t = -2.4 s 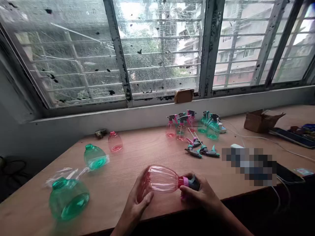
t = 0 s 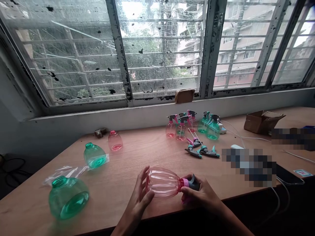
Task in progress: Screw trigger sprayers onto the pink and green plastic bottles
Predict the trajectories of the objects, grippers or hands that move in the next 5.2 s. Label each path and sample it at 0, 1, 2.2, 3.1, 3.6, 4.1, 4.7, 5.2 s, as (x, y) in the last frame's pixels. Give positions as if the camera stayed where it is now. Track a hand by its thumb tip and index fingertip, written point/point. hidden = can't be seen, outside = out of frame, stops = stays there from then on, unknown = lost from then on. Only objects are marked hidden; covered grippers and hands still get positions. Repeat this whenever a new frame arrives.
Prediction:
pink plastic bottle: (162, 182) (163, 185) (158, 185) (168, 134) stops
pink and grey trigger sprayer: (191, 184) (192, 185) (169, 158) (169, 122) stops
green plastic bottle: (68, 197) (68, 197) (68, 197) (68, 197) (68, 197) (128, 180) (160, 182) (159, 181)
teal and grey trigger sprayer: (212, 153) (212, 153) (212, 153) (212, 153) (212, 153) (206, 150) (208, 176) (206, 177)
left hand: (150, 189)/(148, 167) (151, 198)/(149, 168) (163, 199)/(152, 174) (159, 195)/(155, 175) unknown
right hand: (180, 188)/(182, 185) (180, 189)/(183, 183) (165, 187)/(162, 167) (167, 136)/(169, 130) (189, 148)/(188, 141) (205, 152)/(203, 146) (207, 166)/(206, 172) (205, 167)/(202, 169)

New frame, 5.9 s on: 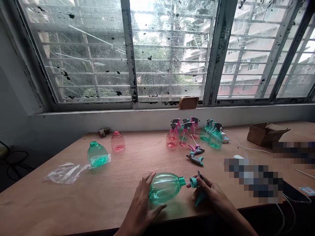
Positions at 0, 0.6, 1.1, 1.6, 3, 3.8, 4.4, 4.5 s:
right hand: (195, 176)/(191, 180) (185, 190)/(188, 184) (184, 191)/(186, 185) (185, 190)/(187, 187) (187, 191)/(190, 186) (186, 193)/(187, 187) stops

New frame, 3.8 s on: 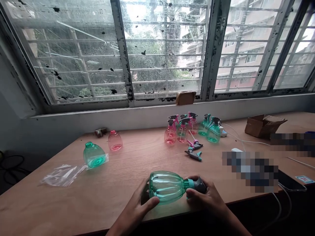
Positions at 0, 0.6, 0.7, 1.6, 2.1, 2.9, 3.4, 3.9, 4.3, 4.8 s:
left hand: (157, 195)/(156, 172) (158, 195)/(156, 170) (159, 199)/(153, 169) (158, 196)/(155, 171) (155, 193)/(154, 170) (158, 197)/(157, 171) (156, 198)/(152, 170) (158, 200)/(152, 171) (161, 204)/(152, 169) (155, 193)/(152, 170)

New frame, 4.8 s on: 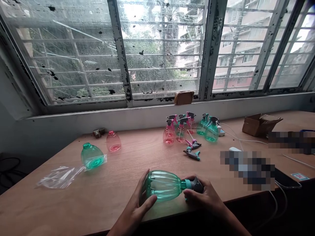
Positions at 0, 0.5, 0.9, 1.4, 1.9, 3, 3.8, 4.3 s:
left hand: (154, 193)/(151, 170) (156, 199)/(150, 169) (153, 194)/(154, 172) (159, 205)/(151, 170) (159, 202)/(150, 170) (158, 200)/(153, 172) (159, 208)/(152, 169) (154, 205)/(151, 171)

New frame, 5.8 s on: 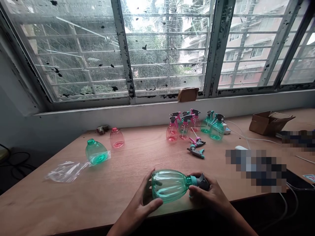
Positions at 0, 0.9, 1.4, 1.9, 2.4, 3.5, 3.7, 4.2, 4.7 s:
left hand: (160, 196)/(156, 169) (159, 194)/(158, 171) (155, 192)/(158, 171) (160, 197)/(157, 169) (160, 196)/(156, 168) (162, 200)/(155, 169) stops

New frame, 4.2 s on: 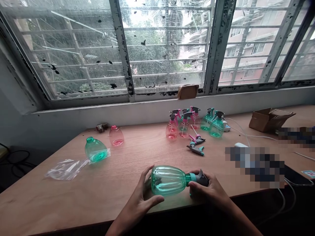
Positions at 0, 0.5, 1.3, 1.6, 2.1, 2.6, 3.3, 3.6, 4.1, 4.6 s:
left hand: (162, 196)/(154, 165) (164, 198)/(157, 166) (161, 196)/(152, 163) (162, 203)/(155, 167) (161, 197)/(153, 165) (162, 198)/(155, 166) (161, 199)/(154, 165) (161, 199)/(155, 166) (161, 199)/(156, 166) (163, 203)/(157, 168)

